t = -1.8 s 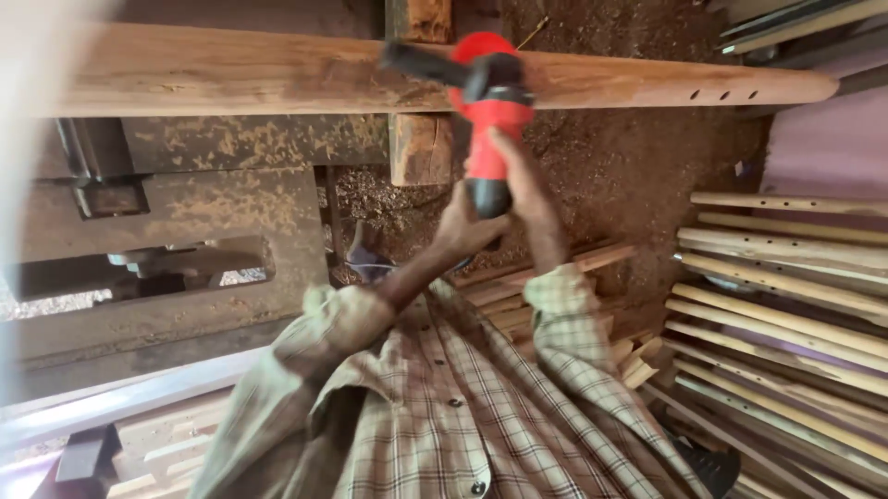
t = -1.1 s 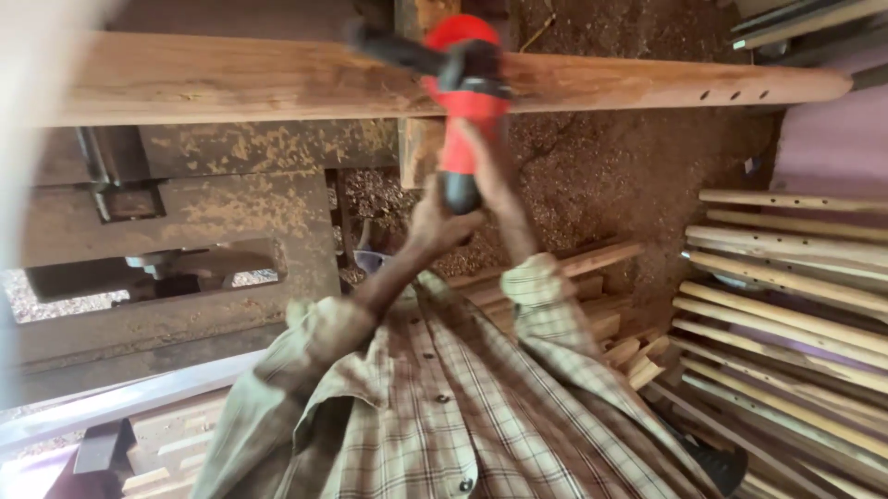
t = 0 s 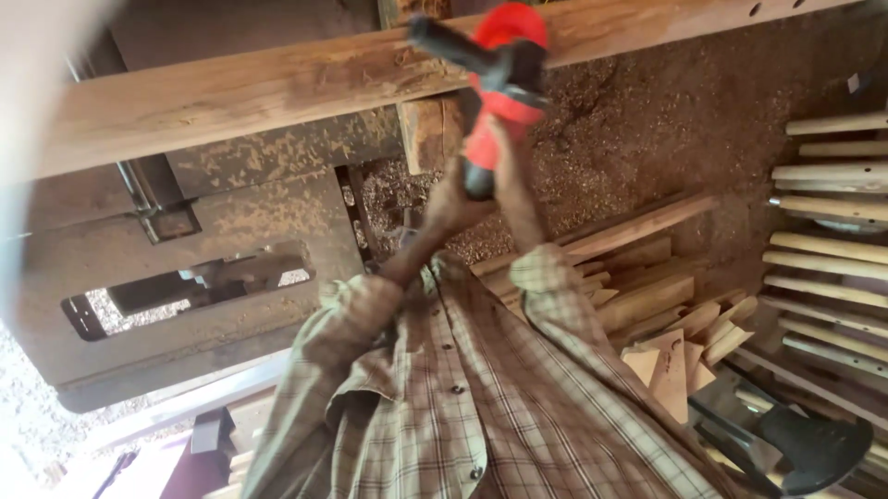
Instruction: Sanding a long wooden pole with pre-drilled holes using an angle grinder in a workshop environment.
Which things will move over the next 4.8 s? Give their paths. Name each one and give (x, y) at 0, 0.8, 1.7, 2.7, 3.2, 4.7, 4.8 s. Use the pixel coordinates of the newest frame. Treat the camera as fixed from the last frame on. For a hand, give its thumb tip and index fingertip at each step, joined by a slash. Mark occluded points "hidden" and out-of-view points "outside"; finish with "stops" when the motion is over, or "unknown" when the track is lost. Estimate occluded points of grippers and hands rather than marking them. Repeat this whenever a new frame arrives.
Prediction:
red and black angle grinder: (502, 108) (486, 63) (456, 88) (394, 169) (455, 105) (497, 70) (441, 84)
left hand: (494, 208)/(459, 161) (528, 169)/(488, 141) (481, 196)/(446, 161) (421, 251)/(384, 214) (464, 208)/(438, 168) (506, 180)/(478, 142) (465, 192)/(446, 162)
right hand: (491, 125)/(484, 124) (474, 55)/(466, 71) (440, 101)/(439, 93) (374, 186)/(376, 178) (433, 112)/(435, 106) (483, 77)/(478, 82) (419, 91)/(420, 83)

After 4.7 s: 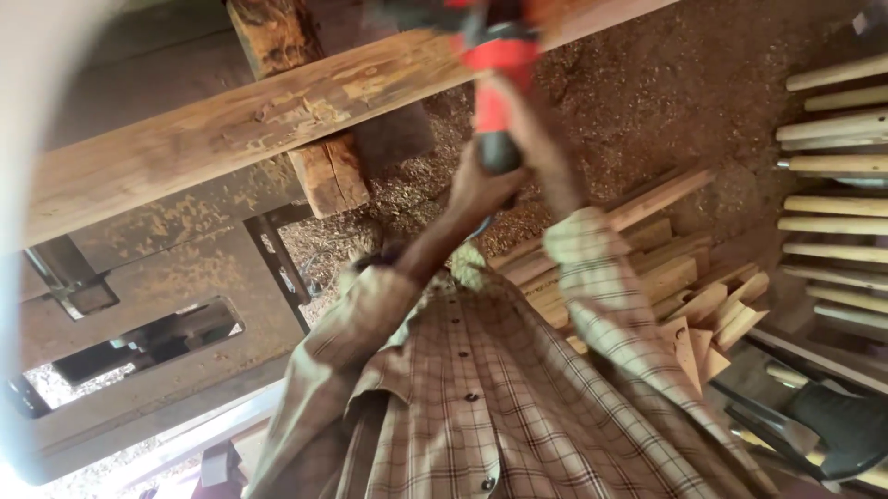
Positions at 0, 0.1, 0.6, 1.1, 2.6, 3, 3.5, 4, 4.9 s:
red and black angle grinder: (499, 67) (446, 92) (462, 107) (584, 86) (532, 181) (528, 162) (586, 160) (401, 242) (565, 136)
left hand: (528, 175)/(491, 142) (488, 195)/(462, 167) (514, 208)/(486, 175) (612, 189)/(571, 166) (566, 260)/(520, 220) (549, 238)/(506, 209) (597, 234)/(552, 205) (491, 284)/(463, 264) (623, 233)/(590, 208)
right hand: (488, 77)/(482, 82) (427, 106)/(425, 96) (450, 123)/(438, 109) (578, 88)/(563, 103) (534, 212)/(522, 182) (515, 196)/(506, 185) (575, 185)/(562, 176) (398, 281)/(392, 256) (573, 146)/(554, 155)

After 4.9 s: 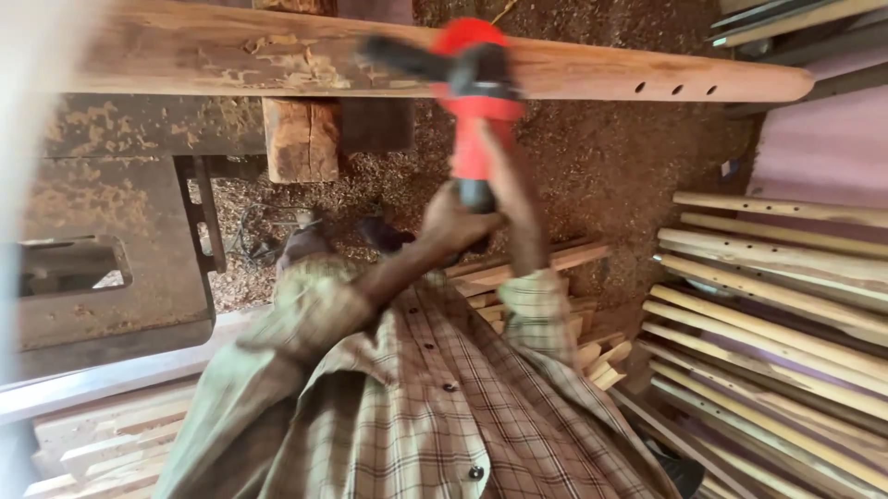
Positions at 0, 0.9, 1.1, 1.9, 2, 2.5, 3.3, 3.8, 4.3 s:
red and black angle grinder: (480, 116) (512, 64) (648, 89) (537, 56) (616, 67) (520, 89) (603, 116) (532, 107) (496, 104)
left hand: (498, 224)/(480, 198) (572, 172)/(555, 152) (685, 174)/(665, 150) (613, 152)/(589, 137) (683, 153)/(662, 135) (555, 199)/(521, 159) (591, 212)/(567, 172) (554, 215)/(521, 176) (509, 207)/(485, 176)
right hand: (482, 120)/(466, 130) (516, 46)/(491, 60) (657, 67)/(621, 94) (540, 41)/(511, 65) (625, 40)/(593, 61) (531, 79)/(506, 91) (617, 114)/(582, 128) (533, 103)/(508, 113) (525, 107)/(506, 105)

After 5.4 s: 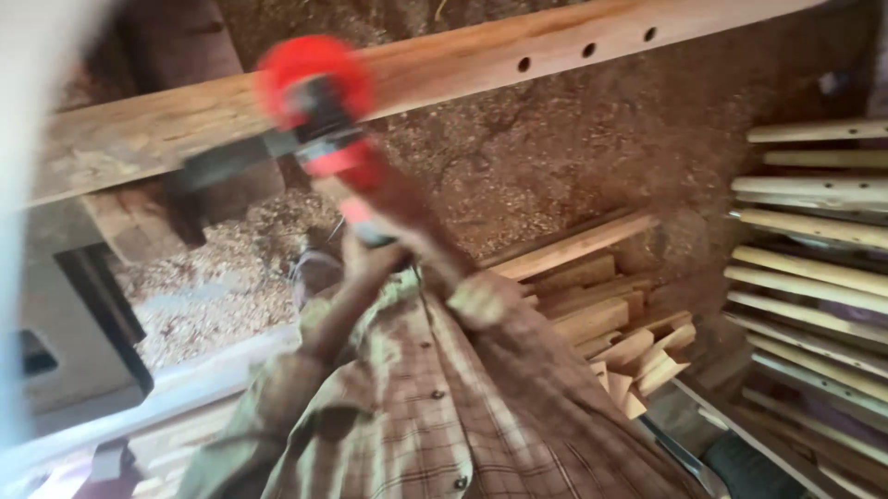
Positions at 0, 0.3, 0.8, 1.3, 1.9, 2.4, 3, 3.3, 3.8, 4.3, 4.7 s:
red and black angle grinder: (339, 155) (280, 206) (486, 123) (255, 141) (292, 93) (413, 51) (173, 110) (381, 115) (410, 75) (405, 71) (516, 52)
long wooden pole with drilled holes: (118, 144) (118, 144) (118, 144) (118, 144) outside (101, 53) (153, 42) stops
left hand: (409, 239)/(388, 217) (370, 253)/(357, 233) (295, 233)/(286, 212) outside outside outside (56, 131)/outside (300, 112)/(261, 57) (318, 60)/(295, 26) (313, 77)/(274, 50) (436, 33)/outside
right hand: (332, 164)/(342, 140) (283, 235)/(282, 195) (496, 136)/(480, 138) (221, 157)/(236, 143) (267, 80)/(279, 85) (391, 31)/(401, 39) (146, 141)/(188, 115) (361, 126)/(364, 122) (391, 88)/(393, 81) (399, 53)/(377, 34) (536, 38)/(515, 65)

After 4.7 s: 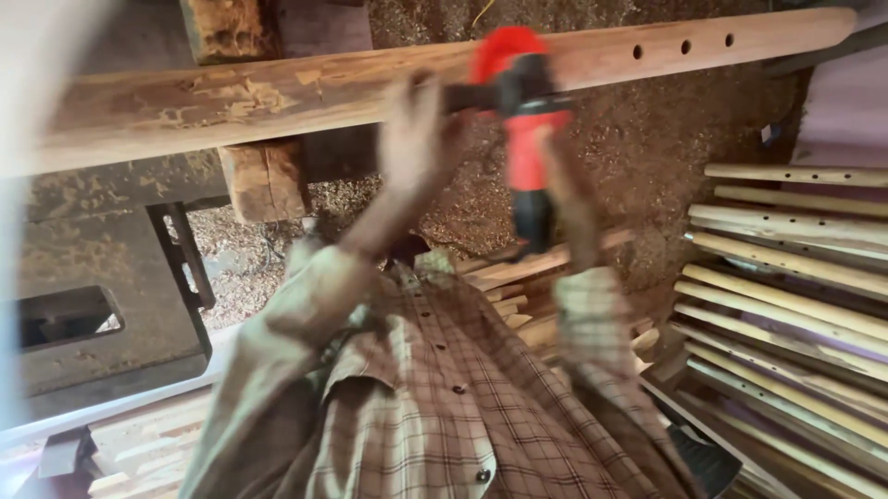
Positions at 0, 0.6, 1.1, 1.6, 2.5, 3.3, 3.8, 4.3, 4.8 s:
red and black angle grinder: (530, 136) (374, 195) (479, 151) (124, 259) (325, 178) (333, 131) (459, 122) (430, 126) (492, 269)
long wooden pole with drilled holes: (250, 103) (250, 103) (250, 103) (250, 103) (250, 103) (250, 103) (250, 103) (250, 103) (170, 130)
left hand: (466, 115)/(442, 74) (290, 216)/(262, 207) (417, 131)/(395, 99) (44, 312)/outside (245, 178)/(203, 150) (130, 198)/(135, 190) (71, 206)/(75, 205) (179, 73)/(159, 41) (323, 135)/(315, 103)
right hand: (547, 125)/(520, 136) (375, 213)/(360, 195) (511, 146)/(485, 154) (109, 288)/(129, 238) (318, 195)/(327, 167) (326, 118)/(307, 89) (447, 67)/(423, 63) (435, 114)/(426, 89) (488, 281)/(483, 267)

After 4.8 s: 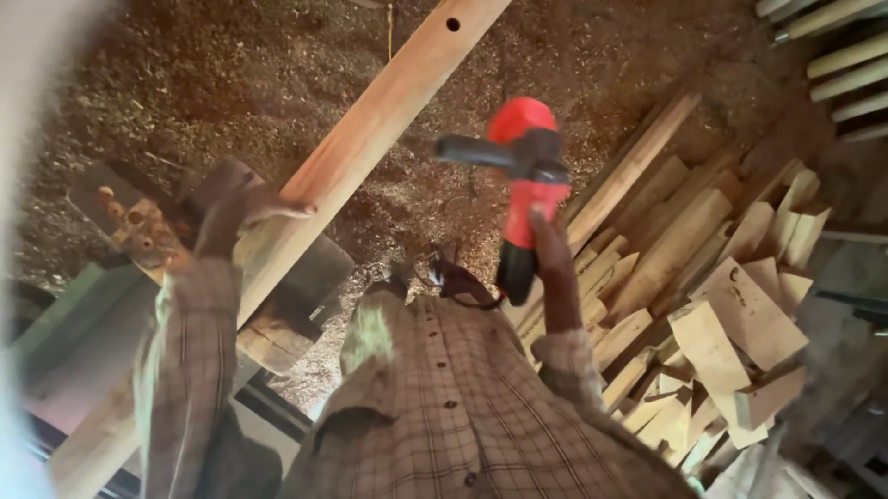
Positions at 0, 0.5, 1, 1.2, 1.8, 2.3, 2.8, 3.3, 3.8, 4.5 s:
red and black angle grinder: (533, 194) (549, 189) (349, 304) (317, 358) (454, 224) (237, 495) (407, 300) outside (258, 490) (265, 493)
long wooden pole with drilled holes: (243, 280) (226, 297) (252, 313) stops
left hand: (312, 208)/(289, 187) (324, 225)/(272, 184) (303, 386)/(246, 387) (294, 428)/(269, 435) (392, 269)/(361, 271) outside (344, 330)/(328, 315) outside outside outside
right hand: (536, 209)/(525, 197) (559, 199)/(552, 194) (349, 339)/(341, 318) (331, 393)/(322, 337) (467, 200)/(462, 202) outside/(259, 479) (411, 273)/(396, 239) outside/(210, 480) (253, 494)/(268, 454) (248, 490)/(282, 447)

